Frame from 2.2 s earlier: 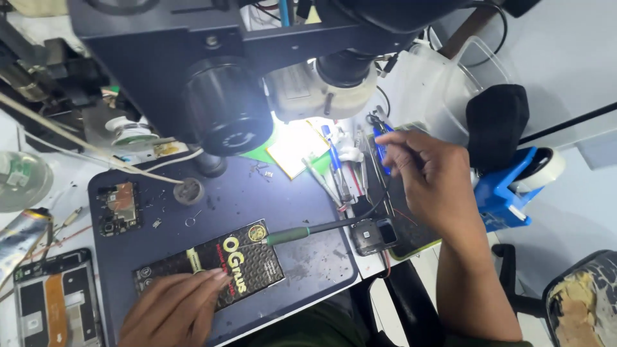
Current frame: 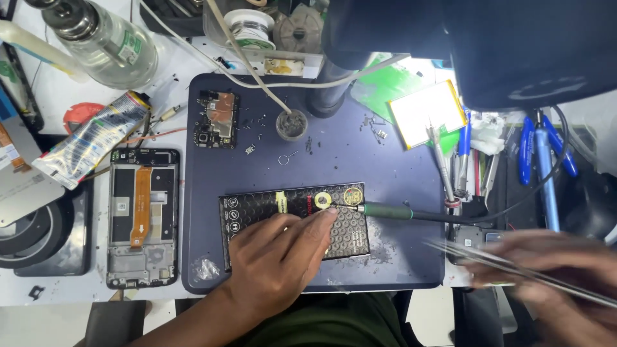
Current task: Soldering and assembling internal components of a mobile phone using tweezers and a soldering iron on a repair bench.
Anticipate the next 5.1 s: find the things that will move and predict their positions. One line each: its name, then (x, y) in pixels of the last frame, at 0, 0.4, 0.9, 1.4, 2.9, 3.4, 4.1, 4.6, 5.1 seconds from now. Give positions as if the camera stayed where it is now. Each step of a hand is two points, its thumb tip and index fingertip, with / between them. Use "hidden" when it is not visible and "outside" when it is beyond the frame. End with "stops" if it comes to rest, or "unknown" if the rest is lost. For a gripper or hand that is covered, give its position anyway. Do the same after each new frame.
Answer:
long metal tweezers: (525, 274) (415, 267) (418, 255) (417, 254) (417, 253) (421, 255) (414, 252) stops
right hand: (527, 284)/(518, 256) (373, 250)/(384, 240) (369, 233)/(381, 232) stops

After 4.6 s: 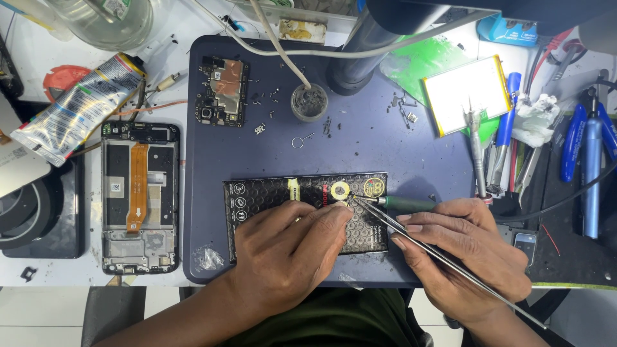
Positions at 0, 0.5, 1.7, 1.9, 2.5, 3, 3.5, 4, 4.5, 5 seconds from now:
left hand: (343, 216)/(347, 210) (343, 217)/(347, 211) (342, 216)/(347, 211) (343, 214)/(347, 212) (346, 219)/(349, 214) (349, 221)/(351, 226) stops
right hand: (394, 234)/(408, 231) (394, 234)/(408, 231) (395, 233)/(408, 232) (395, 234)/(409, 234) (398, 235)/(409, 237) (403, 250)/(414, 245) stops

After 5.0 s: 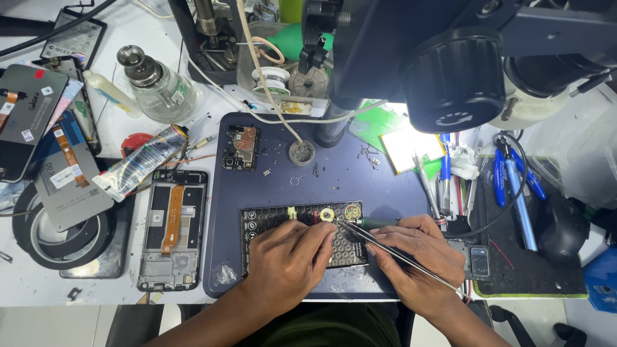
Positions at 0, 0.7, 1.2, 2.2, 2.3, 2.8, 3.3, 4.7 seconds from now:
long metal tweezers: (399, 255) (399, 253) (398, 252) (413, 242) (420, 245) (422, 237) (412, 238) (399, 173)
black OG Plus box: (304, 237) (304, 237) (304, 237) (293, 234) (282, 233) (290, 248) stops
left hand: (330, 232)/(332, 229) (331, 231)/(333, 228) (329, 231)/(333, 228) (314, 221)/(309, 212) (301, 216)/(297, 210) (306, 240)/(304, 223) (222, 193)/(222, 184) (326, 217)/(319, 203)
right hand: (368, 245)/(376, 239) (369, 244)/(375, 238) (366, 244)/(376, 238) (388, 239)/(389, 227) (392, 234)/(394, 223) (396, 227)/(397, 220) (384, 226)/(387, 222) (387, 170)/(386, 166)

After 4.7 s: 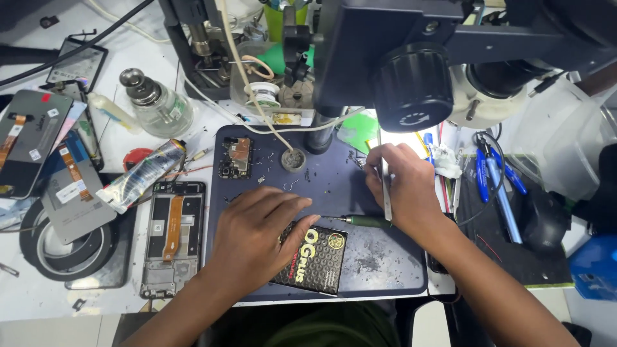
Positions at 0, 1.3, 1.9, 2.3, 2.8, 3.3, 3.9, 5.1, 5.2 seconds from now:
long metal tweezers: (385, 175) (366, 230) (390, 224) (382, 227) (385, 232) (377, 227) (393, 249) (370, 268) (369, 267)
black OG Plus box: (287, 254) (287, 254) (287, 254) (283, 248) (268, 254) (241, 235) (223, 227) stops
soldering iron with green grip: (370, 222) (370, 222) (366, 220) (359, 228) (357, 226) (353, 224) stops
left hand: (316, 218)/(309, 206) (326, 214)/(324, 212) (309, 235)/(313, 242) (308, 229)/(304, 243) (294, 238)/(292, 245) (301, 227)/(296, 238) (311, 239)/(303, 250) (308, 234)/(301, 242) (308, 234)/(301, 243)
right hand: (374, 173)/(371, 169) (352, 233)/(350, 220) (368, 236)/(370, 213) (371, 227)/(362, 203) (357, 239)/(361, 218) (352, 232)/(354, 213) (366, 238)/(364, 223) (342, 258)/(341, 247) (342, 259)/(340, 247)

